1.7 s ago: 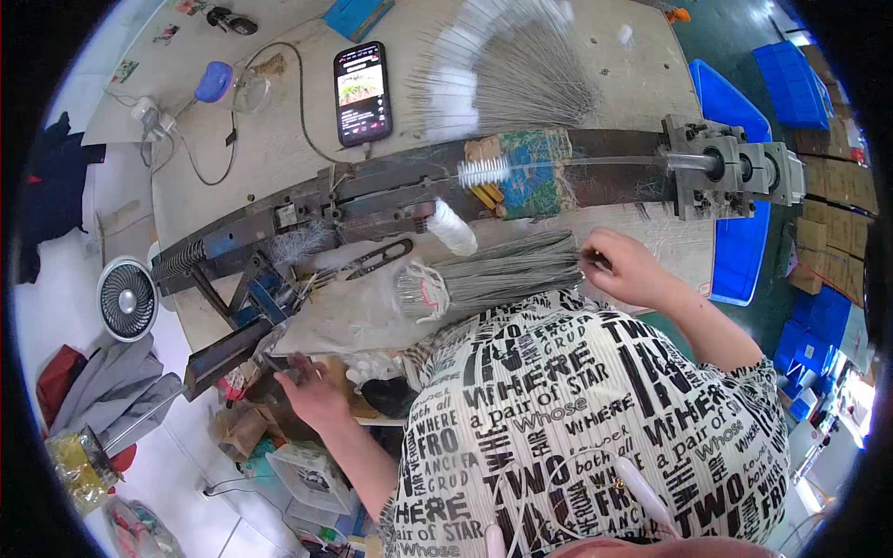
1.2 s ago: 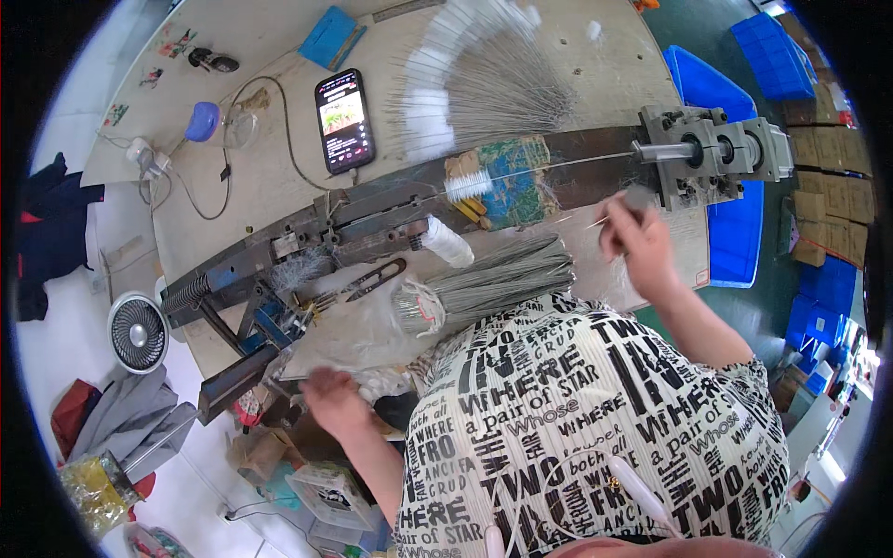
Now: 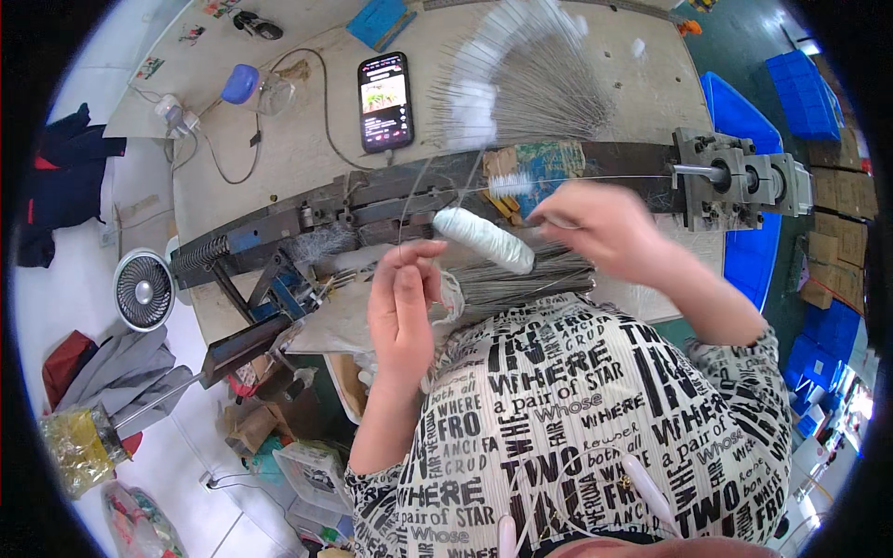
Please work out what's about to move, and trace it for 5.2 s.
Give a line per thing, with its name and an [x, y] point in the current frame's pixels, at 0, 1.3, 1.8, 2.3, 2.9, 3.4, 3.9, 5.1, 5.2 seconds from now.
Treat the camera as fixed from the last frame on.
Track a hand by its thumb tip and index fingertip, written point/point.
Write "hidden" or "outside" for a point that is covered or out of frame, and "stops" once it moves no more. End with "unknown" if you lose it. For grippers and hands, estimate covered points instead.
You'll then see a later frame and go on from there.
flat steel blade: [555, 220] [635, 104] [575, 251] [500, 195] [563, 246] [611, 198] [544, 154] [516, 194] [508, 200]
brass bristle holder: [504, 206] [504, 206] [504, 206] [504, 206] [504, 206] [571, 218] [505, 163] [495, 173] [494, 173]
white-bristled wire brush: hidden hidden hidden hidden hidden [397, 263] [496, 181] stops
left hand: [413, 269]/[440, 248] [461, 209]/[462, 198] [479, 224]/[480, 214] [507, 220]/[515, 204] [345, 287]/[365, 283] [403, 275]/[415, 265] [497, 191]/[514, 197] [440, 179]/[507, 162] [438, 180]/[505, 162]
right hand: [545, 237]/[547, 220] [593, 112]/[571, 69] [586, 225]/[559, 205] [513, 190]/[489, 176] [552, 238]/[536, 209] [593, 203]/[578, 187] [535, 167]/[522, 144] [566, 190]/[552, 180] [562, 193]/[549, 184]

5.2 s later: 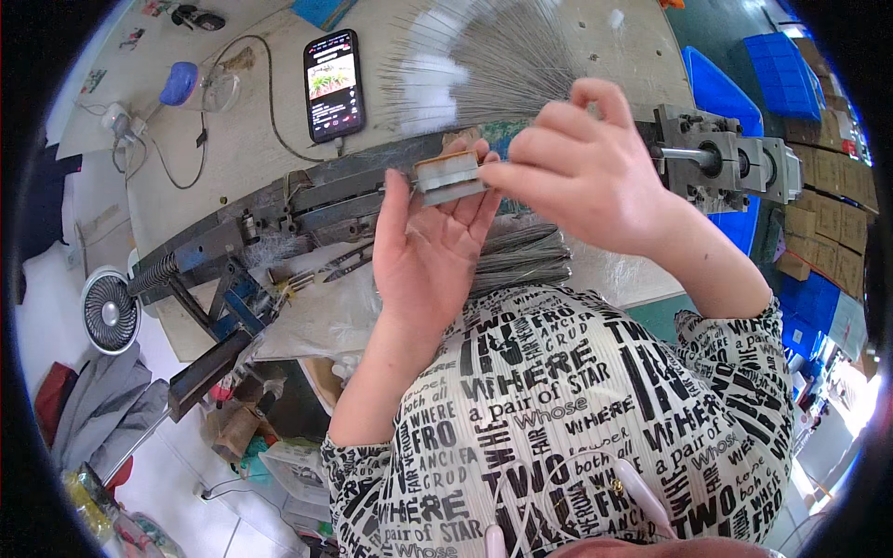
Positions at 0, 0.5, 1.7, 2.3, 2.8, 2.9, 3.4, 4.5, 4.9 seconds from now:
flat steel blade: [463, 190] [471, 183] [583, 230] [750, 369] [530, 218] [589, 188] [581, 100] [446, 192] [525, 241]
white wrapped lever handle: [437, 230] [437, 230] [437, 230] [437, 230] [437, 230] [437, 230] [437, 230] [431, 230] [418, 232]
brass bristle holder: [446, 162] [440, 160] [457, 179] stops
white-bristled wire brush: [448, 172] [441, 171] [474, 164] [474, 164] [474, 164] [477, 163] [448, 70] hidden hidden
left hand: [384, 173]/[460, 145] [374, 174]/[455, 146] [244, 390]/[252, 378] [439, 280]/[445, 255] [384, 277]/[411, 235] [416, 263]/[433, 230] [433, 251]/[443, 236] [449, 226]/[442, 213] [311, 290]/[327, 281]
right hand: [526, 179]/[510, 170] [516, 163]/[500, 153] [561, 238]/[571, 228] [640, 332]/[604, 283] [515, 213]/[513, 194] [585, 186]/[580, 164] [582, 91]/[568, 74] [462, 185]/[432, 171] [504, 228]/[465, 197]

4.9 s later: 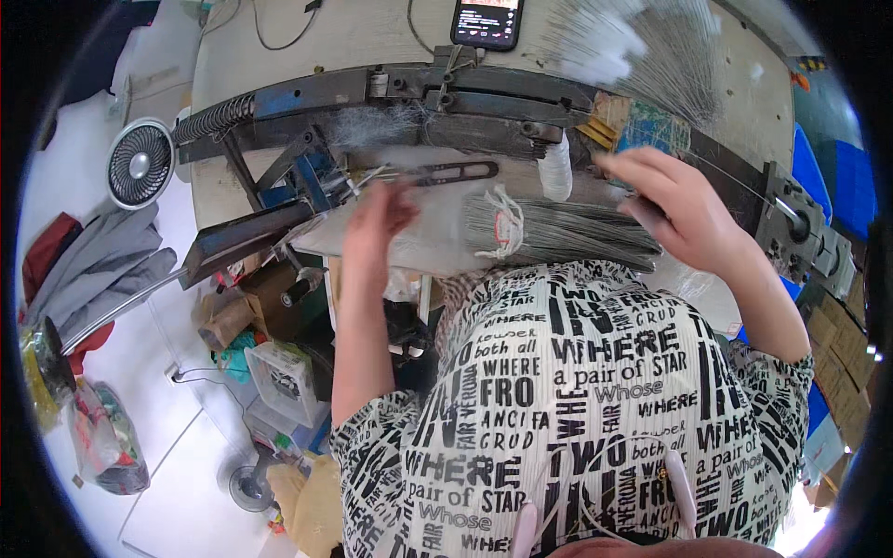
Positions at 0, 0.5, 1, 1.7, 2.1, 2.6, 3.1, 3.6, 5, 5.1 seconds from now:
flat steel blade: [643, 211] [711, 175] [662, 114] [640, 129] [625, 139] [616, 132] [651, 170] [647, 241] [734, 244] [707, 247]
brass bristle holder: [597, 134] [674, 188] [627, 109] [616, 116] [611, 115] [603, 111] [610, 119] hidden hidden hidden
white-bristled wire brush: hidden [475, 178] [616, 122] [621, 125] [623, 125] [615, 121] [624, 121] [644, 128] stops
left hand: [386, 191]/[401, 189] [467, 194]/[484, 196] [606, 136]/[619, 142] [553, 98]/[620, 111] [550, 94]/[615, 111] [540, 93]/[608, 103] [546, 85]/[613, 104] [412, 197]/[443, 177] [557, 223]/[556, 174] [479, 203]/[484, 170]
right hand: [625, 193]/[605, 149] [688, 181]/[678, 158] [651, 129]/[639, 102] [668, 165]/[660, 148] [676, 151]/[667, 134] [671, 150]/[664, 133] [673, 160]/[669, 139] [649, 250]/[644, 234] [714, 244]/[719, 220] [692, 242]/[699, 225]

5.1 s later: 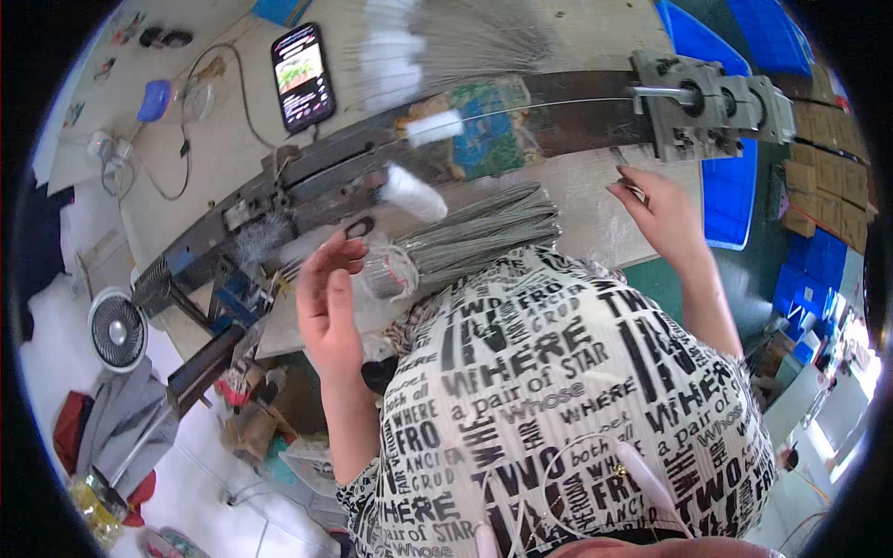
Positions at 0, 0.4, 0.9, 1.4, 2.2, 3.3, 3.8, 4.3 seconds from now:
flat steel blade: [635, 191] [729, 227] [462, 183] [554, 73] [433, 166] [461, 129] [502, 71] [469, 105]
white wrapped lever handle: [414, 194] [414, 194] [431, 185] [414, 196] stops
brass bristle holder: hidden [416, 126] [416, 126] [416, 126] hidden hidden [471, 108] [447, 135]
white-bristled wire brush: [434, 128] [434, 128] [434, 128] [396, 38] hidden hidden hidden hidden
left hand: [345, 268]/[344, 232] [509, 234]/[499, 172] [346, 246]/[384, 211] [390, 211]/[399, 202] [350, 210]/[335, 194] [285, 290]/[299, 279] [525, 128]/[536, 147] [399, 136]/[455, 135]
right hand: [614, 193]/[617, 171] [654, 206]/[611, 180] [453, 195]/[457, 183] [577, 72]/[568, 63] [445, 156]/[440, 147] [488, 129]/[461, 108] [508, 100]/[473, 77] [460, 119]/[446, 107]

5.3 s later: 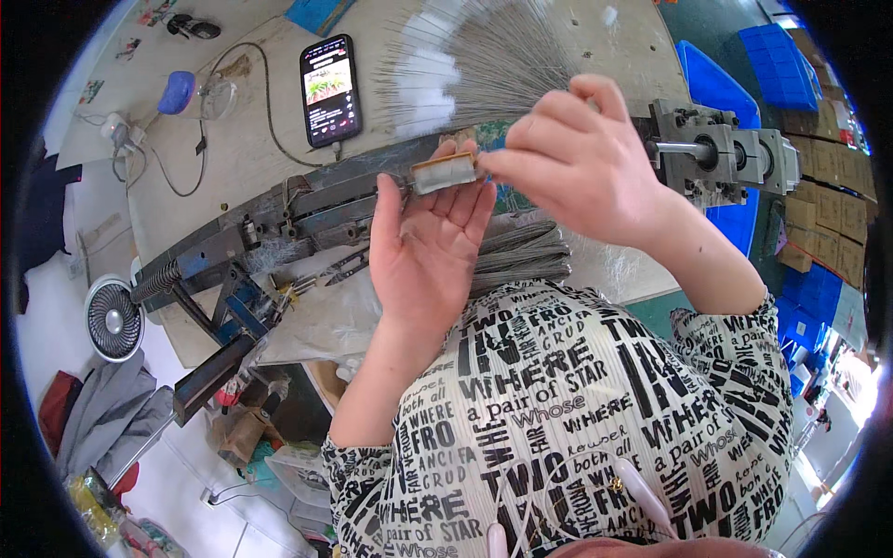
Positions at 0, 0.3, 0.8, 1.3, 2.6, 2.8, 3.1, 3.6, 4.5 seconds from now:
flat steel blade: [460, 179] [457, 180] [503, 197] [597, 221] [597, 243] [654, 224] [698, 204] [736, 229] [704, 320]
brass bristle holder: [444, 160] [442, 163] [445, 162] [464, 191] stops
white-bristled wire brush: [445, 173] [444, 175] [456, 172] [475, 168] stops
left hand: [378, 175]/[453, 145] [375, 178]/[449, 147] [370, 173]/[457, 150] [419, 236]/[444, 213] [401, 300]/[382, 274] [386, 300]/[363, 272] [452, 278]/[449, 249] [516, 277]/[516, 255] [539, 277]/[539, 241]
right hand: [524, 176]/[509, 164] [515, 174]/[506, 161] [528, 169]/[526, 165] [587, 235]/[578, 210] [581, 243]/[580, 237] [628, 217]/[622, 209] [692, 189]/[687, 182] [692, 220]/[697, 215] [642, 274]/[656, 275]

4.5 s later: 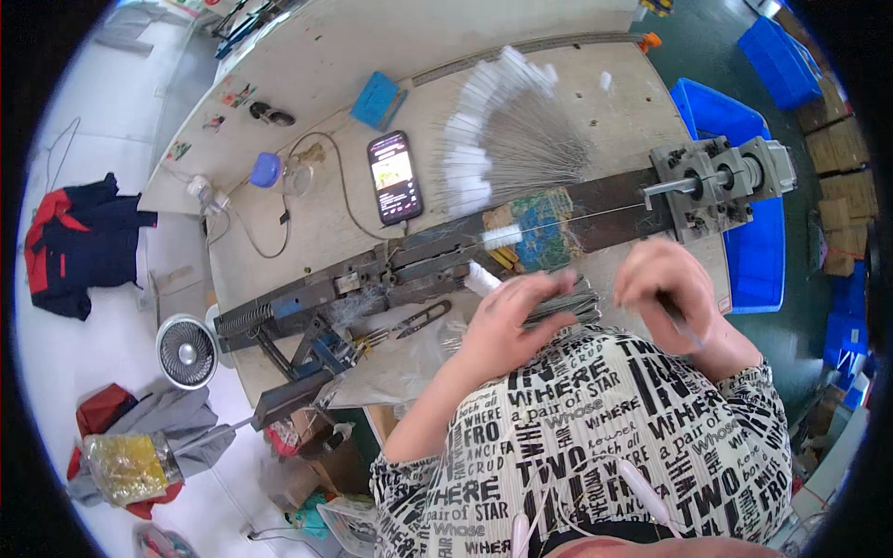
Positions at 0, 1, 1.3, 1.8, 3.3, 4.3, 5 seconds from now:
flat steel blade: [678, 318] [575, 163] [647, 122] [500, 252] [588, 238] [540, 201] [489, 244]
brass bristle holder: [504, 257] [504, 257] hidden hidden [555, 268] [485, 235] [484, 232]
white-bristled wire brush: [501, 237] [470, 157] hidden hidden hidden hidden hidden
white-bristled wire brush: hidden hidden hidden hidden [460, 305] [486, 245] [483, 241]
left hand: [560, 314]/[558, 286] [494, 290]/[498, 287] [557, 242]/[549, 242] [433, 295]/[416, 282] [467, 316]/[479, 310] [441, 242]/[498, 221] [440, 245]/[494, 218]
right hand: [623, 292]/[627, 289] [603, 168]/[598, 164] [606, 126]/[596, 106] [509, 243]/[496, 236] [566, 250]/[548, 235] [530, 210]/[519, 200] [533, 232]/[517, 226]

